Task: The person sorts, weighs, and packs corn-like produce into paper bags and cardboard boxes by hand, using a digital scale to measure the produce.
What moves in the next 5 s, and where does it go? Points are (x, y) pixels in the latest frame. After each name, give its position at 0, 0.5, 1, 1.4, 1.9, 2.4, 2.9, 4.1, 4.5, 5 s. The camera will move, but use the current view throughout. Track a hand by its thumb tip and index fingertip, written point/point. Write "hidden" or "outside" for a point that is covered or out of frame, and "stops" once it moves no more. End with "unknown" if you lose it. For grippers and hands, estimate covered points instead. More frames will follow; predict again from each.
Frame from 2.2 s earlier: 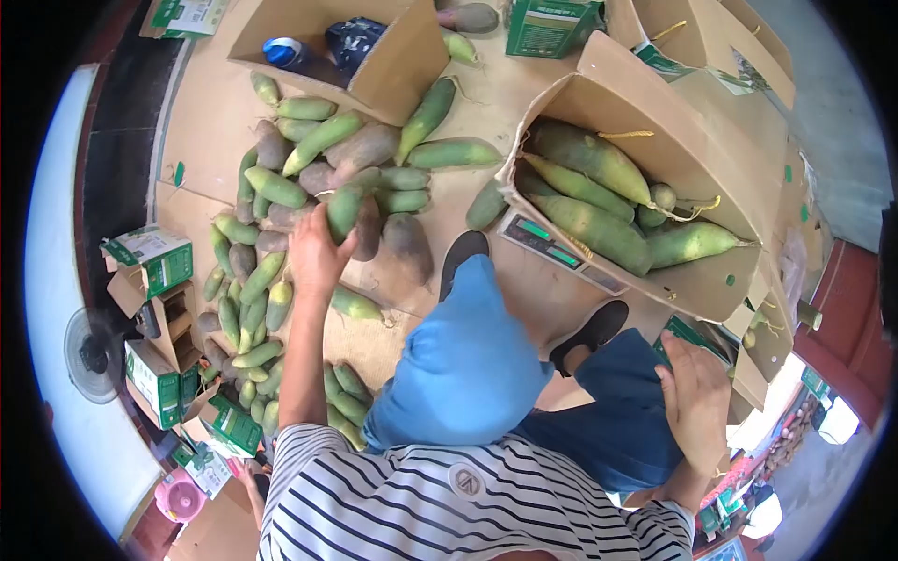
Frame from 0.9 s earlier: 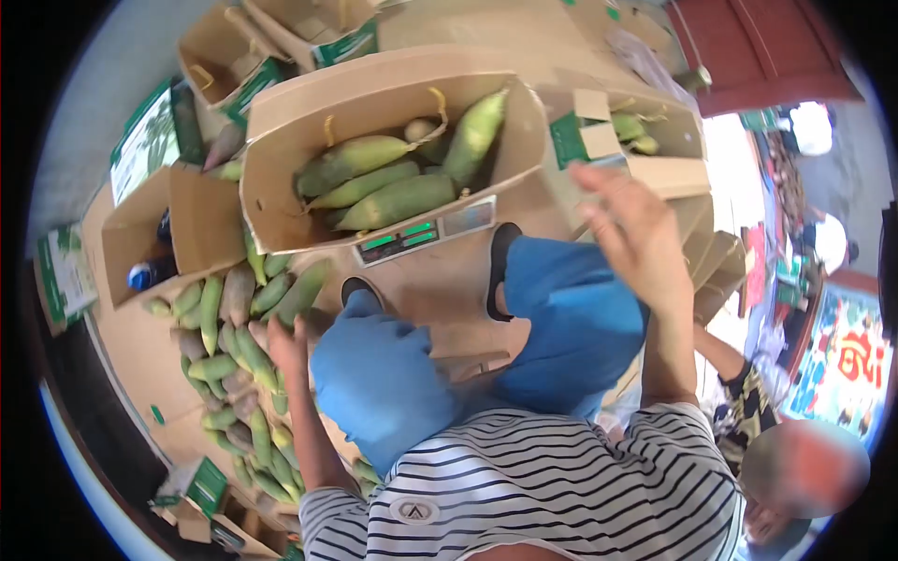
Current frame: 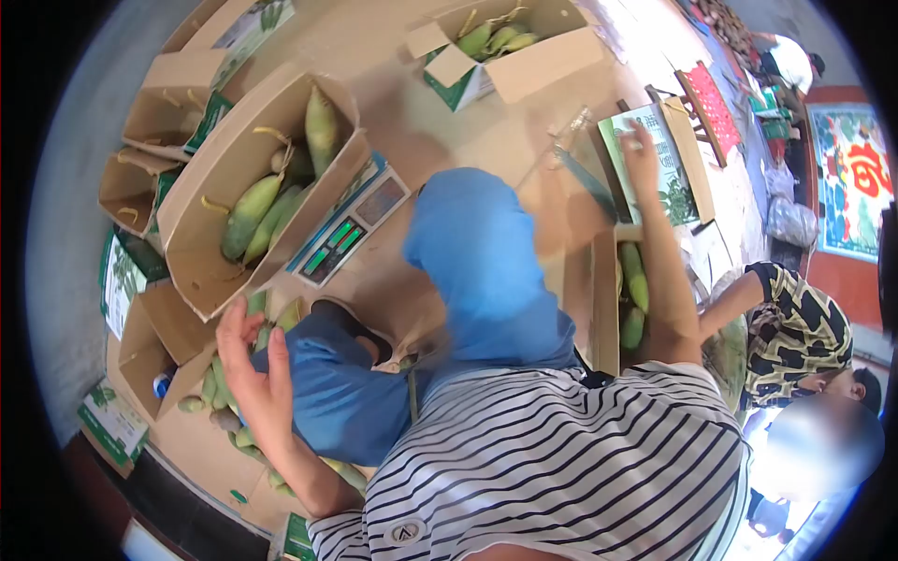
green and white printed carton: (657, 165) (662, 159) (661, 163) (652, 160) (642, 172) (646, 172) (631, 190) (626, 185) (647, 32) (341, 6)
left hand: (273, 335)/(244, 304) (314, 292)/(292, 266) (319, 281)/(303, 254) (315, 283)/(300, 255) (312, 285)/(294, 259) (310, 283)/(295, 257) (308, 291)/(291, 263) (330, 262)/(313, 228) (341, 225)/(325, 191) (315, 262)/(297, 225)
right hand: (621, 136)/(630, 123) (649, 195)/(657, 189) (626, 200)/(642, 193) (691, 160)/(712, 155) (637, 195)/(650, 199) (608, 203)/(630, 206) (643, 207)/(657, 211) (677, 207)/(667, 211) (737, 143)/(733, 131) (305, 20)/(316, 15)

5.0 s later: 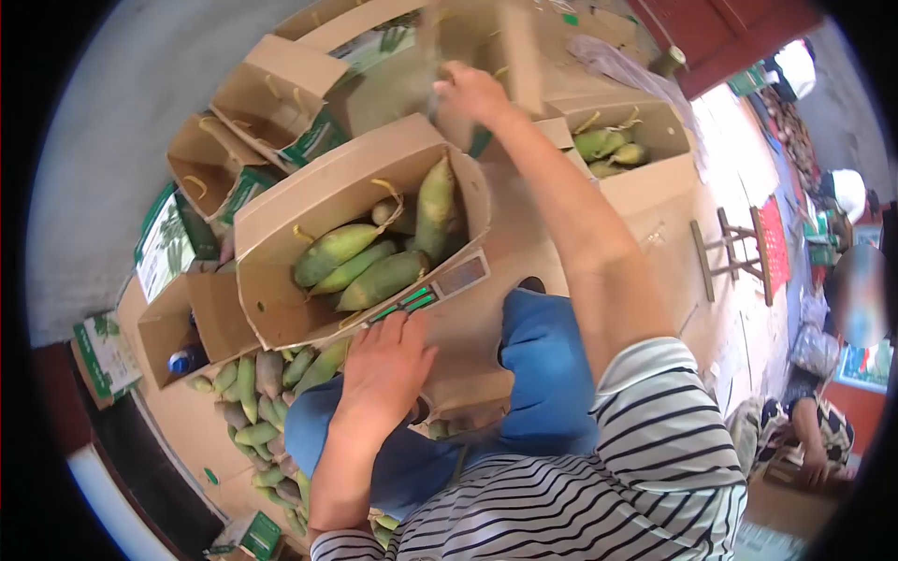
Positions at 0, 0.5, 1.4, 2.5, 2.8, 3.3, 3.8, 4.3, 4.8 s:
green and white printed carton: (470, 63) (421, 79) stops
cardboard box of small green radishes: (624, 151) (631, 161) (702, 339) (682, 329) (682, 329) hidden hidden hidden hidden
green and white printed carton: hidden (802, 341) (802, 341) (608, 275) (571, 234) (571, 232) (600, 133) (508, 76) (500, 78)
left hand: (429, 356)/(420, 317) (448, 356)/(443, 320) (478, 360)/(478, 328) (444, 358)/(437, 329) (447, 352)/(441, 322) (432, 346)/(424, 314) (434, 351)/(420, 319) (426, 343)/(413, 305) (423, 348)/(409, 313)
right hand: (450, 79)/(460, 76) (582, 182)/(591, 182) (681, 406)/(681, 398) (627, 274)/(647, 261) (525, 232)/(558, 201) (603, 253)/(620, 225) (658, 144)/(665, 144) (552, 114)/(555, 113) (542, 89)/(544, 99)

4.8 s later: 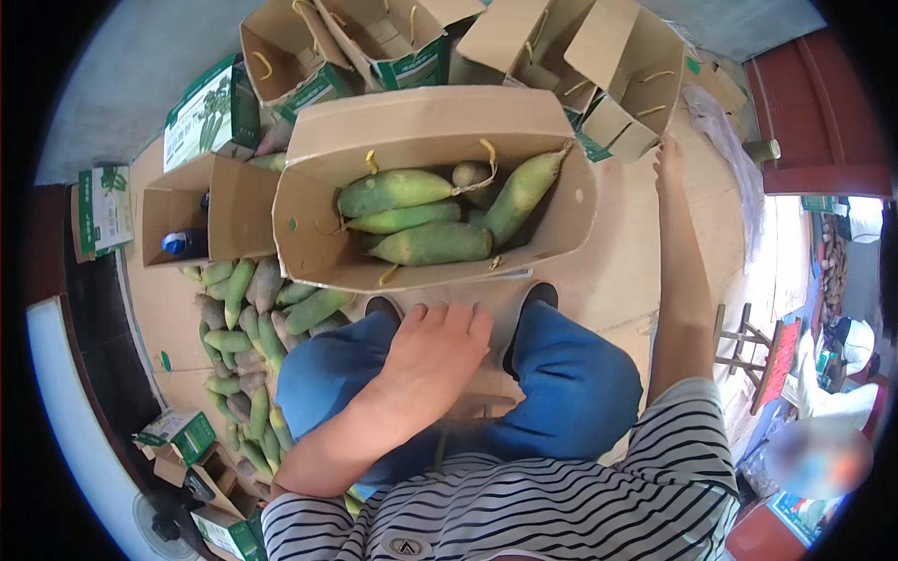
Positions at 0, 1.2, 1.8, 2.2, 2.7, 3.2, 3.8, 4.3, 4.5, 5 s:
cardboard box of large green radishes: (432, 194) (432, 194) (432, 194) (432, 194) (432, 194) (432, 194) (429, 189) (422, 199) (432, 204) (656, 388)
green and white printed carton: hidden (746, 478) (719, 318) (724, 320) (715, 302) (698, 150) (676, 154) stops
left hand: (477, 352)/(479, 311) (454, 310)/(447, 275) (455, 315)/(447, 283) (466, 310)/(457, 283) (470, 307)/(464, 278) (460, 308)/(461, 275) (419, 294)/(413, 282) (417, 292)/(408, 282) (441, 296)/(429, 290) (640, 412)/(638, 412)
right hand: (666, 128)/(659, 136) (628, 435)/(661, 407) (692, 349)/(709, 335) (720, 293)/(734, 291) (693, 251)/(701, 256) (685, 201)/(685, 199) (538, 273)/(537, 241) (481, 155)/(487, 140) (514, 174)/(506, 155) (678, 419)/(682, 411)

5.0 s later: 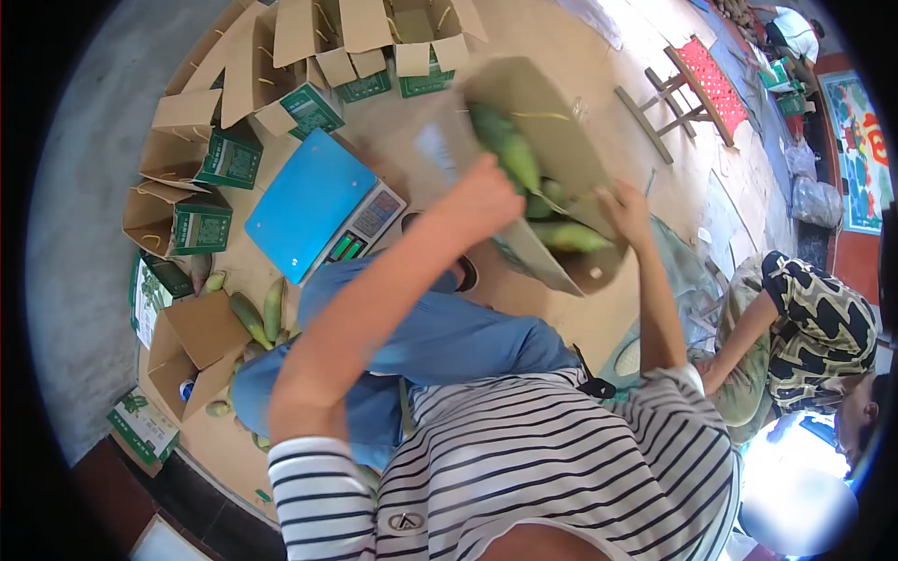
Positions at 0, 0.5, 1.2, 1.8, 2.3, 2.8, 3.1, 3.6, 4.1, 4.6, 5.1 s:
cardboard box of large green radishes: (533, 182) (649, 237) (606, 243) stops
green and white printed carton: (428, 39) (428, 39) (407, 14) (456, 114) (478, 124) (296, 161) (273, 196) (275, 210) (274, 204) (274, 204) (282, 195)
left hand: (499, 207)/(496, 209) (344, 205)/(338, 185) (308, 240)/(293, 230) (312, 243)/(298, 236) (302, 245)/(298, 239) (252, 224)/(234, 204) (254, 230)/(237, 209) (224, 251)/(200, 236) (258, 265)/(230, 246) (250, 415)/(220, 406) (258, 418)/(229, 406)
right hand: (600, 191)/(602, 182) (671, 273)/(676, 275) (418, 55)/(410, 38) (389, 182)/(396, 174) (470, 167)/(464, 157) (305, 218)/(296, 210) (274, 242)/(265, 237) (296, 249)/(284, 244) (273, 266)/(263, 262) (288, 239)/(289, 236) (290, 231)/(287, 226)

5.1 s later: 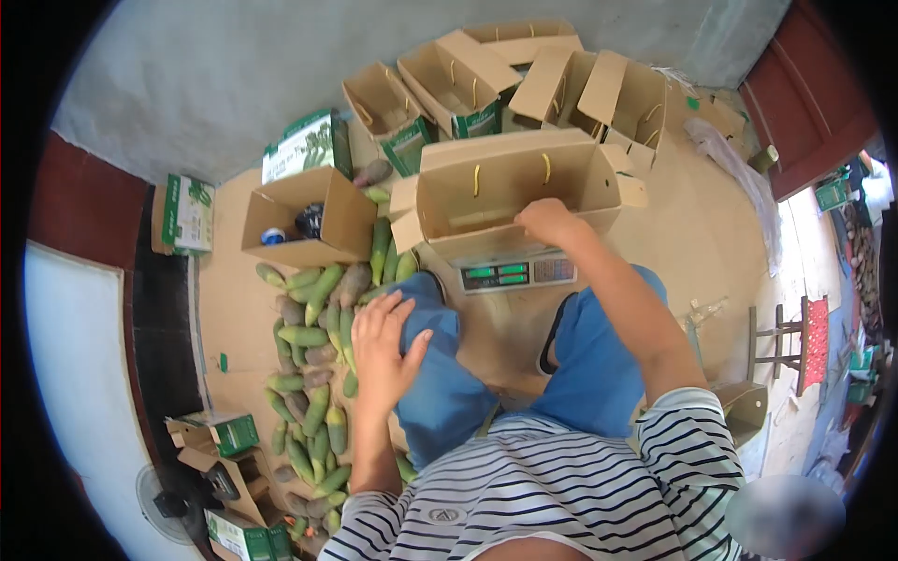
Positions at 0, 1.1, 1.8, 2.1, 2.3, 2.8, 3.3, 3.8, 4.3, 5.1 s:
green and white printed carton: (516, 196) (479, 195) (498, 196) (534, 201) (526, 203) (494, 205) (503, 184) (503, 187) (518, 188) (482, 210)
long green radish: (347, 337) (347, 337) (347, 337) (347, 337) (347, 337) (347, 337) (374, 327) stops
thick green radish: (402, 291) (402, 291) (402, 291) (402, 291) (402, 291) (402, 291) (402, 291) (405, 284) (387, 315) (363, 453)
purple-brown radish: hidden (374, 327) (374, 293) (447, 183) (468, 230) stops
left hand: (423, 333)/(407, 303) (384, 336)/(370, 344) (379, 316)/(361, 303) (453, 217)/(428, 182) (458, 219)/(446, 191) (410, 320)/(393, 316) (412, 323)/(390, 313) (417, 303)/(397, 300) (379, 332)/(383, 331) (400, 321)/(387, 310)
right hand: (529, 231)/(527, 226) (505, 237)/(503, 225) (511, 235)/(509, 225) (518, 233)/(517, 232) (519, 234)/(518, 234) (503, 240)/(504, 236) (529, 225)/(529, 220) (519, 236)/(515, 230) (523, 236)/(522, 227) (514, 241)/(505, 228)

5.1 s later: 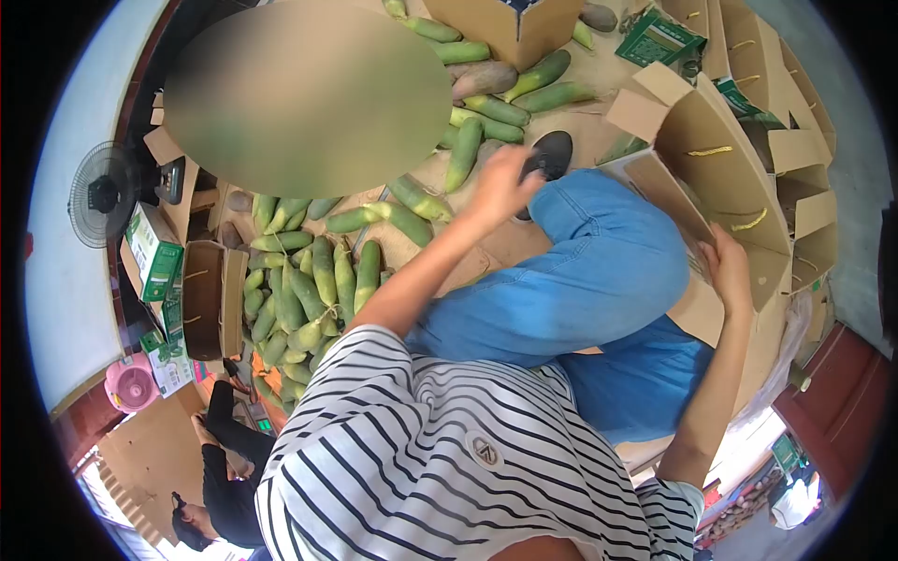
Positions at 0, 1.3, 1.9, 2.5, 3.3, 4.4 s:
green and white printed carton: (713, 189) (728, 217) (722, 196) (732, 204) (739, 215) (781, 294)
green and white printed carton: hidden hidden hidden (700, 442) (700, 442) (672, 432)
purple-brown radish: (495, 176) (495, 176) (495, 176) (498, 162) (743, 221) (764, 280)
green radish: (407, 223) (775, 105) (693, 194) stops
left hand: (537, 178)/(533, 151) (736, 154)/(727, 82) (487, 186)/(479, 172) (506, 174)/(497, 178) (715, 206)/(738, 167) (729, 324)/(750, 304)
right hand: (705, 244)/(710, 225) (704, 246)/(712, 225) (706, 245)/(713, 228) (705, 241)/(712, 235) (713, 244)/(708, 239) (674, 438)/(667, 450)

